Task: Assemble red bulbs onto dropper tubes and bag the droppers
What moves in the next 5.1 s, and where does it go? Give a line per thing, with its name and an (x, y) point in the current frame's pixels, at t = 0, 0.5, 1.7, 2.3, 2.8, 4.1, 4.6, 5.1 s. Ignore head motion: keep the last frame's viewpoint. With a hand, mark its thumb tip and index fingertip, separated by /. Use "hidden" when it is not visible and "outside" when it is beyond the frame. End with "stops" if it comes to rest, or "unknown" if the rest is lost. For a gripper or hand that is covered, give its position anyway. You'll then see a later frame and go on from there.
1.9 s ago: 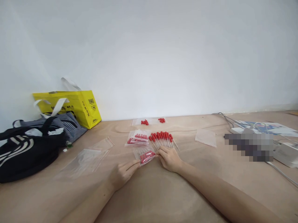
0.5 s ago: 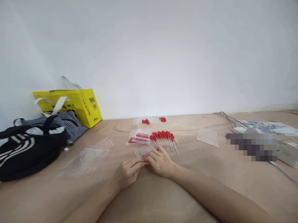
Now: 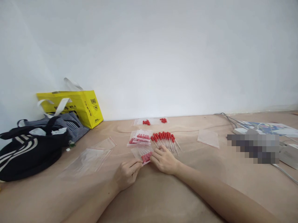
clear zip bag of red droppers: (143, 155) (146, 156) (181, 135) (184, 138) stops
clear zip bag: (208, 138) (208, 138) (208, 138) (208, 138) (205, 136) (150, 170) (151, 169) (153, 166)
left hand: (139, 165)/(144, 168) (138, 167)/(141, 170) (145, 167)/(149, 167) (145, 168)/(149, 163) (145, 169)/(149, 163) (151, 175)/(153, 161) (150, 174)/(153, 162) (156, 177)/(156, 156)
right hand: (152, 158)/(155, 161) (173, 151)/(175, 154) (186, 134)/(186, 134) (202, 138)/(210, 139) (202, 141)/(205, 141) (162, 168)/(164, 164) (161, 169)/(163, 171) (161, 163)/(164, 169)

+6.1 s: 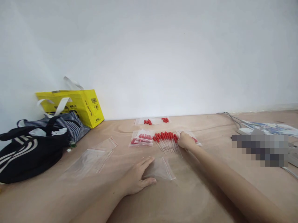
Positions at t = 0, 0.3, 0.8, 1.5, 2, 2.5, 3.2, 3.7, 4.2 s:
dropper with red bulb: (178, 141) (181, 133) (175, 154) (159, 168) stops
dropper with red bulb: hidden (177, 144) (177, 144) (177, 144) (177, 144) (179, 142) (175, 156) (162, 167) (159, 164)
left hand: (155, 181)/(155, 159) (155, 182)/(154, 159) (155, 182)/(154, 159) (151, 181)/(153, 161) (151, 179)/(155, 165) (150, 181)/(154, 166) (152, 180)/(155, 165) (152, 180)/(155, 163) unknown
right hand: (178, 141)/(179, 137) (181, 137)/(183, 128) (176, 149)/(180, 145) (167, 165)/(166, 166) (180, 143)/(177, 142) (176, 139)/(175, 133) (179, 152)/(180, 151) (170, 170)/(171, 169) (177, 147)/(175, 148)

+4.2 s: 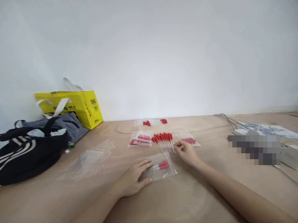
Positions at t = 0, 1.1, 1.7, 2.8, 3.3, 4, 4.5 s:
dropper with red bulb: (173, 142) (180, 152) (161, 169) (159, 170) stops
dropper with red bulb: hidden (175, 144) (175, 144) (173, 141) (180, 156) (177, 154) (180, 153)
right hand: (175, 148)/(173, 148) (185, 140)/(184, 141) (171, 171)/(168, 171) (170, 136)/(172, 140) (185, 142)/(186, 146) (186, 144)/(187, 147) (188, 143)/(189, 146)

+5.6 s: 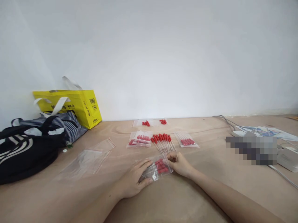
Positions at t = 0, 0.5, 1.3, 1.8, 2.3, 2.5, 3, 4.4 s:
clear zip bag: (156, 169) (157, 168) (156, 168) (157, 167) (156, 166) (156, 167) (156, 167) (144, 165)
dropper with red bulb: (172, 143) (172, 143) (177, 138) (178, 156) (160, 163) (158, 164) hidden hidden
right hand: (162, 160)/(164, 165) (171, 149)/(169, 151) (174, 139)/(176, 129) (179, 149)/(178, 147) (170, 165)/(166, 161) (168, 165)/(167, 165) (166, 167)/(166, 170) (159, 169)/(157, 169)

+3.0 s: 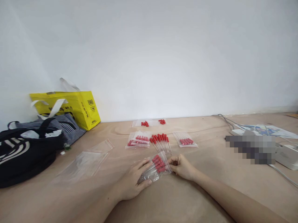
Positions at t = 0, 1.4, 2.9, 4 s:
clear zip bag: (155, 168) (143, 167) (148, 159) (147, 159)
left hand: (149, 182)/(153, 163) (146, 186)/(154, 167) (143, 170)/(148, 168) (148, 169)/(152, 170)
right hand: (165, 168)/(165, 171) (158, 169)/(156, 169) (163, 162)/(162, 165) (156, 168)/(154, 170)

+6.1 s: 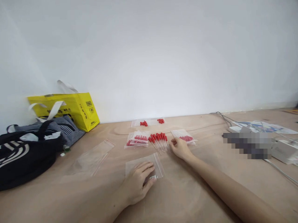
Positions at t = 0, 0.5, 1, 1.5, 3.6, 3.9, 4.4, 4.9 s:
clear zip bag: (144, 168) (145, 168) (148, 168) (148, 169) (157, 168) stops
dropper with red bulb: (167, 142) (165, 139) (170, 150) (167, 156) (157, 169) stops
dropper with red bulb: hidden hidden (165, 142) (165, 142) hidden (174, 134) (177, 156) (158, 167)
left hand: (154, 179)/(157, 169) (153, 180)/(155, 163) (154, 180)/(155, 163) (155, 180)/(156, 162) (149, 177)/(152, 164) stops
right hand: (171, 144)/(170, 144) (163, 134)/(163, 137) (176, 136)/(176, 140) (175, 144)/(176, 148) unknown

